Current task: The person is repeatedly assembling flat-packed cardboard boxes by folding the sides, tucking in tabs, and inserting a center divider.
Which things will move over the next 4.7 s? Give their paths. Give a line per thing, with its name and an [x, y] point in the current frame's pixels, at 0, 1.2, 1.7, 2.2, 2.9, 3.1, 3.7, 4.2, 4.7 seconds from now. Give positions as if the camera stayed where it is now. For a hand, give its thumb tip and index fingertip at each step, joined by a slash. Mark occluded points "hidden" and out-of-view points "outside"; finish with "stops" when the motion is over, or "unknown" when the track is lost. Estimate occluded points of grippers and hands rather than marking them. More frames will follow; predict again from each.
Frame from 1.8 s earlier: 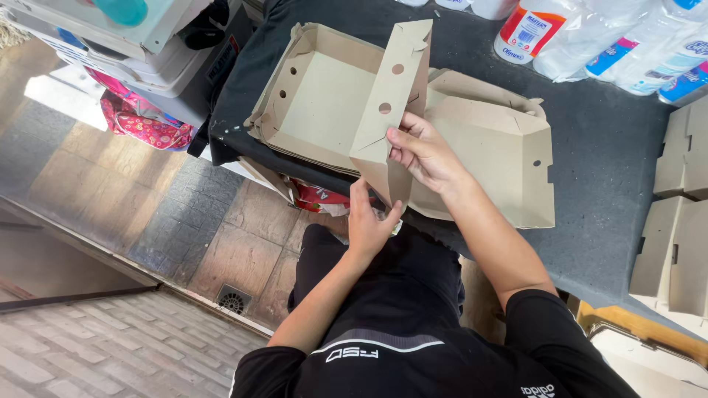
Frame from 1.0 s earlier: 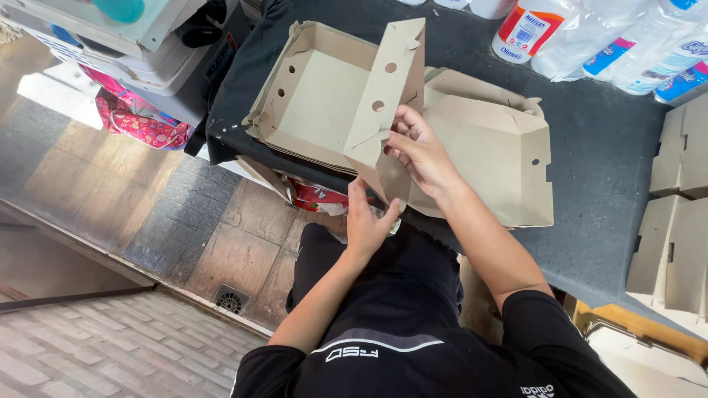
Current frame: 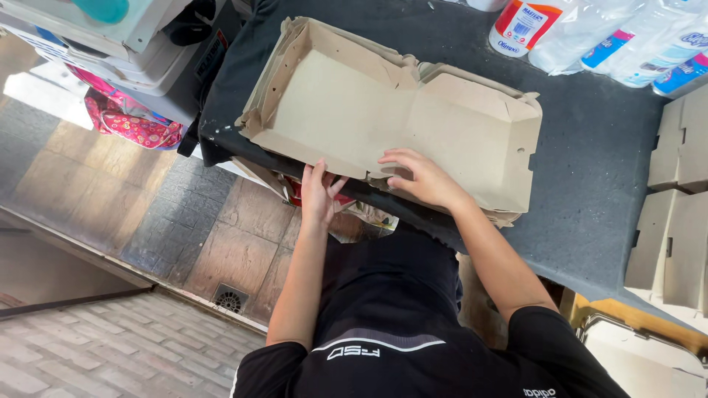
left hand: [322, 162]/[318, 155] [317, 121]/[289, 102] [317, 123]/[290, 102] [404, 124]/[401, 94] [454, 115]/[437, 83] [455, 114]/[436, 84] [448, 120]/[435, 93] [555, 183]/[567, 166] [634, 248]/[646, 236]
right hand: [388, 182]/[379, 161] [366, 187]/[355, 166] [383, 190]/[380, 166] [469, 199]/[467, 185] [473, 212]/[473, 190] [471, 212]/[474, 190] [481, 213]/[485, 196] [642, 256]/[670, 254] outside

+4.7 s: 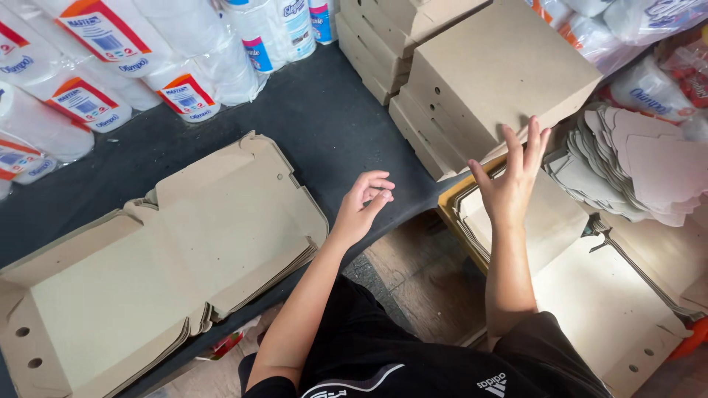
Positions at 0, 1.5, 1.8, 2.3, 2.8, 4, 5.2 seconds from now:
brown cardboard clamshell box: [500, 77] [443, 105] [409, 122] [354, 132] [307, 163] [272, 177] [231, 201]
left hand: [388, 193]/[387, 175] [388, 210]/[383, 184] [381, 220]/[372, 188] [359, 249]/[341, 205] [300, 244]/[284, 220] [98, 316]/[88, 314] [205, 283]/[206, 288]
right hand: [471, 160]/[506, 128] [461, 201]/[511, 168] [443, 216]/[488, 175] [389, 222]/[416, 173] [340, 227]/[358, 175] [336, 165]/[334, 138] [315, 200]/[311, 183]

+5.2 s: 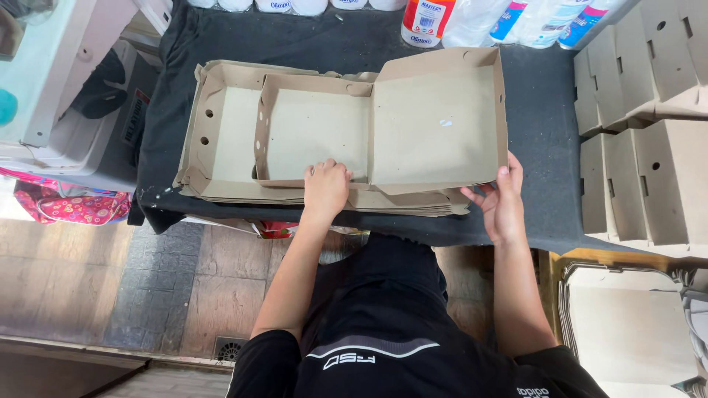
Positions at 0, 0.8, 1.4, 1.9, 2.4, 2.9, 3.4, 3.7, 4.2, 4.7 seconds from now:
brown cardboard clamshell box: [376, 127] [331, 130] [328, 131] [326, 130] [325, 133] [324, 132] [325, 134] [325, 138] [322, 140] [327, 136]
left hand: [348, 173]/[343, 177] [422, 198]/[422, 195] [426, 203]/[419, 198] [423, 203]/[419, 201] [423, 203]/[419, 201] [421, 203]/[417, 202] [400, 210]/[396, 200] [383, 205]/[381, 201] [386, 209]/[387, 202] [386, 208]/[389, 205]
right hand: [506, 168]/[504, 153] [441, 194]/[446, 176] [440, 184]/[447, 169] [432, 90]/[430, 80] [426, 87]/[423, 86] [422, 94]/[421, 88] [435, 95]/[437, 74] [380, 86]/[376, 72] [319, 80]/[312, 74] [317, 87]/[311, 76]

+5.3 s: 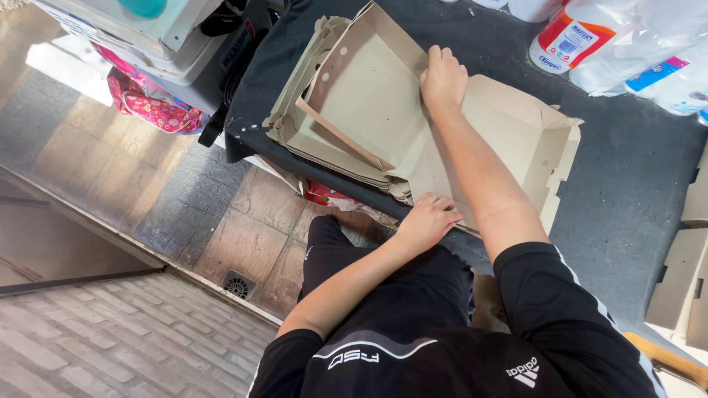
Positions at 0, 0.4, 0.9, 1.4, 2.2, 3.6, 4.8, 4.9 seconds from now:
left hand: [455, 220]/[459, 220] [454, 221]/[457, 221] [456, 225]/[461, 222] [461, 237]/[465, 219] [307, 109]/[302, 105] [293, 110]/[293, 100] [329, 57]/[324, 43] [327, 50]/[326, 52]
right hand: [434, 70]/[433, 64] [431, 71]/[430, 63] [415, 83]/[423, 57] [420, 91]/[417, 62] [363, 131]/[364, 113] stops

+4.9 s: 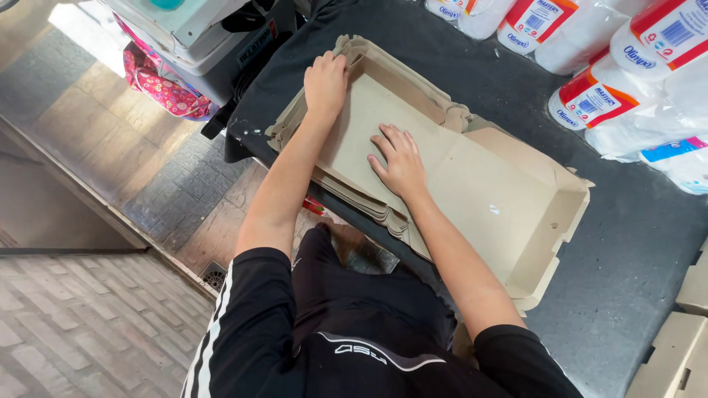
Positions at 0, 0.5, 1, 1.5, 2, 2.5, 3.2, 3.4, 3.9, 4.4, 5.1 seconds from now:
left hand: [344, 70]/[343, 71] [344, 72]/[348, 65] [353, 79]/[357, 63] [368, 86]/[361, 60] [365, 85]/[359, 61] [362, 126]/[361, 107] [381, 185]/[368, 154] [381, 186]/[368, 154] [385, 184]/[378, 159] [510, 295]/[527, 281] [571, 376]/[581, 373]
right hand: [370, 156]/[372, 141] [370, 156]/[372, 140] [371, 156]/[373, 140] [370, 156]/[373, 140] [370, 154]/[373, 140] [368, 156]/[372, 138] [375, 152]/[376, 141] [376, 155]/[377, 146] [429, 216]/[424, 205] [633, 334]/[646, 323] outside

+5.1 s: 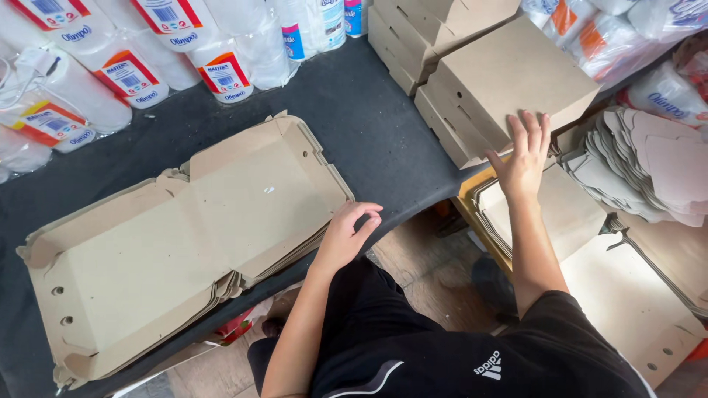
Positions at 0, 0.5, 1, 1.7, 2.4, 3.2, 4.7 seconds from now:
brown cardboard clamshell box: [511, 83] [477, 95] [432, 97] [285, 167] [237, 165] [226, 200] [230, 198]
left hand: [380, 219]/[383, 209] [377, 219]/[381, 209] [366, 218]/[369, 201] [305, 213]/[292, 191] [198, 269]/[164, 242] [264, 238]/[266, 232] [284, 126]/[280, 94]
right hand: [489, 153]/[511, 116] [464, 152]/[488, 126] [462, 157]/[494, 123] [351, 209]/[368, 159] [363, 152]/[374, 130] [346, 177]/[340, 159] [360, 193]/[346, 186]

